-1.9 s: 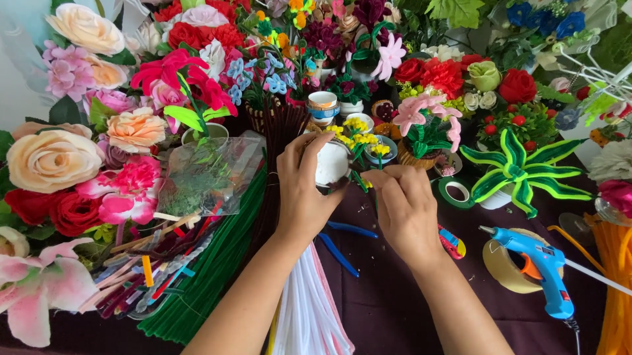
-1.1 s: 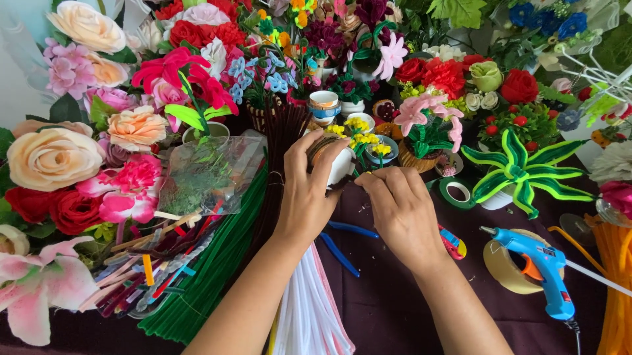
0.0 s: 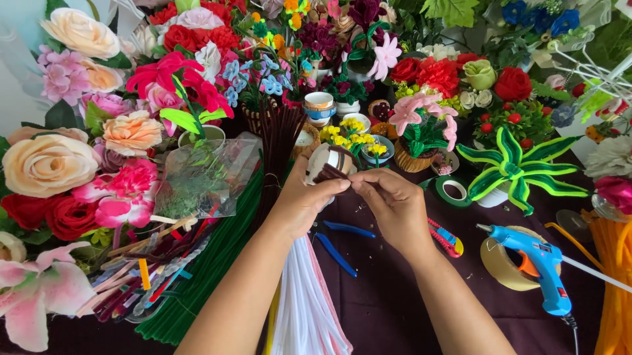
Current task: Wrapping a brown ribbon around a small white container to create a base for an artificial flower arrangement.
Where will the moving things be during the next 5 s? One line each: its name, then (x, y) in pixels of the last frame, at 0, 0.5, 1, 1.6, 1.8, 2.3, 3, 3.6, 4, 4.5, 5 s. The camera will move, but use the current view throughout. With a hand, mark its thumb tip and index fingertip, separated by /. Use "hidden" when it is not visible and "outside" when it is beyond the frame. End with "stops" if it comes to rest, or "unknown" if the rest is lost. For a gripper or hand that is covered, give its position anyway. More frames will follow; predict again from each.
small white container wrapped in brown: (330, 166) (334, 171) (335, 171) (336, 172) (335, 171) (325, 167) (326, 170) (329, 168) (328, 166) (340, 167) (309, 152)
left hand: (346, 186)/(326, 154) (335, 165)/(328, 157) (342, 170)/(336, 155) (338, 164)/(342, 161) (340, 167)/(341, 158) (352, 174)/(315, 144) (361, 187)/(313, 149) (358, 185)/(322, 142) (338, 169)/(328, 146) (332, 166)/(333, 147) (310, 147)/(301, 135)
right hand: (356, 181)/(352, 179) (357, 180)/(351, 176) (355, 183)/(361, 173) (357, 181)/(376, 179) (356, 180)/(371, 176) (355, 179)/(357, 181) (354, 181)/(356, 176) (352, 185)/(347, 183) (361, 176)/(355, 176) (355, 179)/(351, 184) (302, 237)/(298, 240)

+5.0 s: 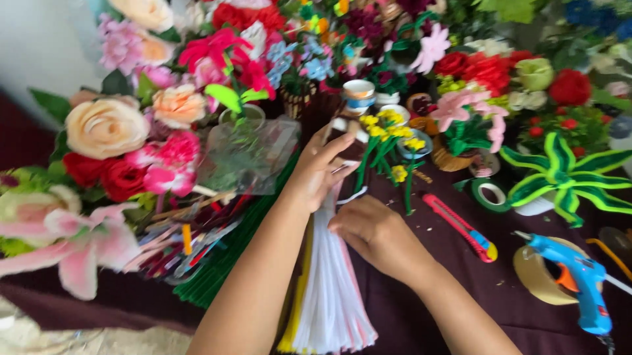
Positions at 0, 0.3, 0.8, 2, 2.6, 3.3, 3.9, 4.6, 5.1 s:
small white container wrapped in brown: (348, 141) (342, 139) (337, 140) (350, 150) (355, 153) (376, 160) (383, 167) (361, 149) (358, 140)
brown pipe cleaner: hidden hidden (298, 288) (439, 195) (436, 197) (426, 188) (426, 189) (432, 156) (425, 169)
left hand: (352, 135)/(339, 123) (346, 138)/(336, 123) (342, 145)/(335, 121) (364, 166)/(360, 117) (371, 171)/(363, 115) (381, 175)/(365, 124) (393, 181)/(379, 136) (380, 172)/(361, 133) (371, 163)/(368, 149)
right hand: (333, 225)/(330, 227) (307, 244)/(305, 249) (313, 298)/(302, 293) (400, 168)/(392, 165) (393, 170)/(384, 171) (383, 173)/(400, 161) (379, 171)/(407, 155) (432, 152)/(423, 146) (418, 159)/(411, 143)

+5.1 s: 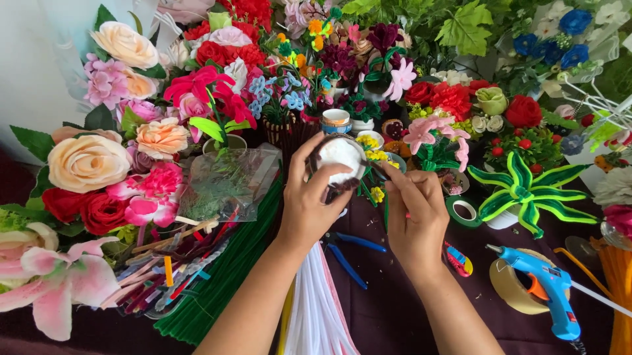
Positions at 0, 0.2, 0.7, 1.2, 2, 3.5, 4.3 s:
small white container wrapped in brown: (338, 164) (339, 162) (346, 165) (344, 164) (346, 166) (351, 176) (315, 159)
blue-handled cutting pliers: (346, 250) (346, 250) (346, 250) (346, 250) (346, 250) (346, 250) (353, 235)
brown pipe cleaner: (400, 187) (412, 193) (417, 199) (417, 200) (386, 199) (390, 183) (393, 173)
left hand: (352, 184)/(348, 172) (352, 183)/(349, 175) (349, 182)/(355, 181) (354, 185)/(358, 180) (358, 178)/(347, 163) (361, 180)/(341, 173) (319, 159)/(304, 165)
right hand: (394, 179)/(385, 164) (390, 181)/(383, 172) (385, 181)/(380, 183) (382, 182)/(374, 186) (366, 188)/(362, 177) (365, 190)/(377, 178) (353, 247)/(359, 230)

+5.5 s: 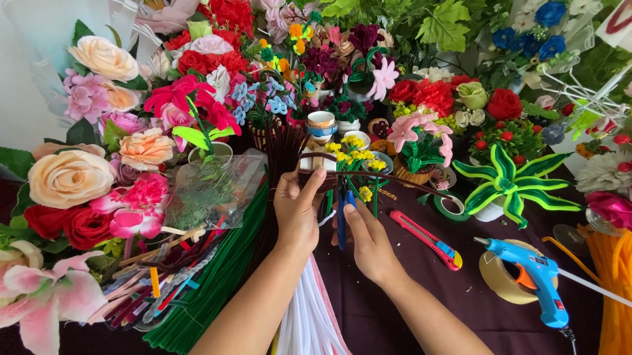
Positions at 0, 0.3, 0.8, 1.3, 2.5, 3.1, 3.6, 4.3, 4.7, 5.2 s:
small white container wrapped in brown: (317, 170) (317, 170) (314, 170) (305, 164) (335, 175) (332, 168) (334, 169) (339, 175) (315, 166) (310, 165)
blue-handled cutting pliers: (344, 207) (343, 208) (346, 211) (327, 243) (334, 251) stops
brown pipe cleaner: (385, 177) (385, 178) (378, 195) (372, 212) (372, 212) (372, 212) (372, 212) (372, 212) (372, 212) (361, 207)
left hand: (325, 167)/(307, 176) (325, 168)/(308, 176) (322, 165)/(304, 174) (307, 168)/(291, 174) (336, 171)/(321, 179) (337, 179)/(318, 183) (342, 180)/(321, 184) (342, 177)/(323, 180) (313, 162)/(305, 169) (311, 159)/(299, 168)
right hand: (350, 206)/(332, 212) (352, 205)/(332, 214) (349, 208)/(335, 216) (320, 255)/(337, 230) (351, 180)/(347, 182) (353, 181)/(349, 178) (352, 183)/(354, 176) (350, 180)/(350, 185) (345, 196)/(341, 195) (346, 201)/(343, 197)

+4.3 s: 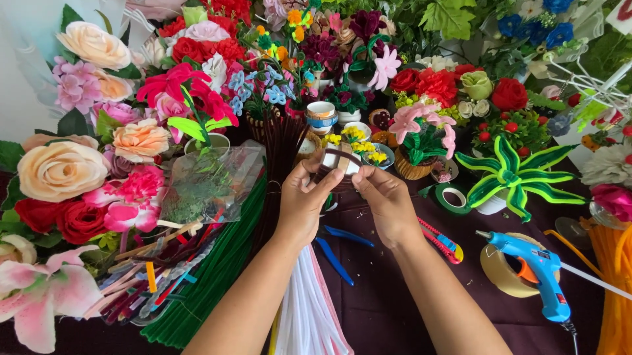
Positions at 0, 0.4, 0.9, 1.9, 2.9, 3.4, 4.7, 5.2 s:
small white container wrapped in brown: (339, 168) (314, 158) (309, 157) (327, 160) (319, 160) (330, 164) (340, 169) (342, 167)
brown pipe cleaner: (372, 205) (372, 205) (361, 199) (357, 180) (349, 176) (346, 175) (327, 169) (326, 165)
left hand: (342, 169)/(322, 172) (312, 153)/(304, 161) (310, 151)/(298, 160) (342, 174)/(338, 173) (341, 176)/(329, 166) (338, 172)/(330, 160) (330, 160)/(327, 161) (329, 162)/(325, 164)
right hand: (350, 173)/(350, 178) (345, 188)/(341, 188) (345, 193)/(343, 190) (362, 179)/(356, 181) (359, 176)/(348, 172) (348, 180)/(345, 171) (348, 181)/(346, 178) (349, 182)/(341, 181)

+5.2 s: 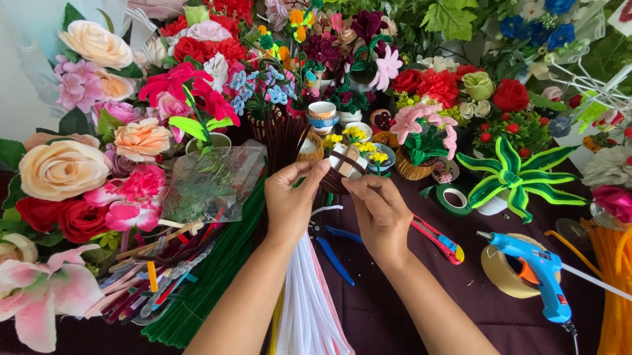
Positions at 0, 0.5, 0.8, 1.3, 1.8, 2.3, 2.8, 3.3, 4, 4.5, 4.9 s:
small white container wrapped in brown: (344, 168) (344, 167) (343, 168) (340, 169) (340, 168) (339, 163) (333, 171) (335, 175) (302, 163) (299, 162) (305, 164)
blue-handled cutting pliers: (333, 244) (333, 244) (333, 244) (333, 244) (333, 244) (333, 244) (333, 244) (333, 244) (330, 244) (342, 197) (340, 198)
brown pipe cleaner: (328, 166) (329, 167) (328, 167) (327, 167) (327, 164) (335, 167) (349, 175) (366, 173) (363, 152) (356, 142) (362, 152)
left hand: (330, 163)/(326, 164) (329, 165)/(327, 167) (330, 166)/(329, 167) (327, 167)/(325, 169) (324, 162)/(330, 163) (338, 168)/(335, 163) (333, 162)/(318, 149) (349, 186)/(335, 153) (311, 153)/(301, 147) (308, 152)/(293, 144) (318, 158)/(302, 144)
right hand: (350, 183)/(343, 182) (352, 184)/(342, 180) (349, 185)/(340, 182) (347, 182)/(343, 182) (348, 182)/(348, 177) (347, 182)/(346, 178) (347, 184)/(355, 175) (348, 192)/(359, 168) (333, 274)/(344, 230) (346, 203)/(337, 187) (341, 196)/(332, 191)

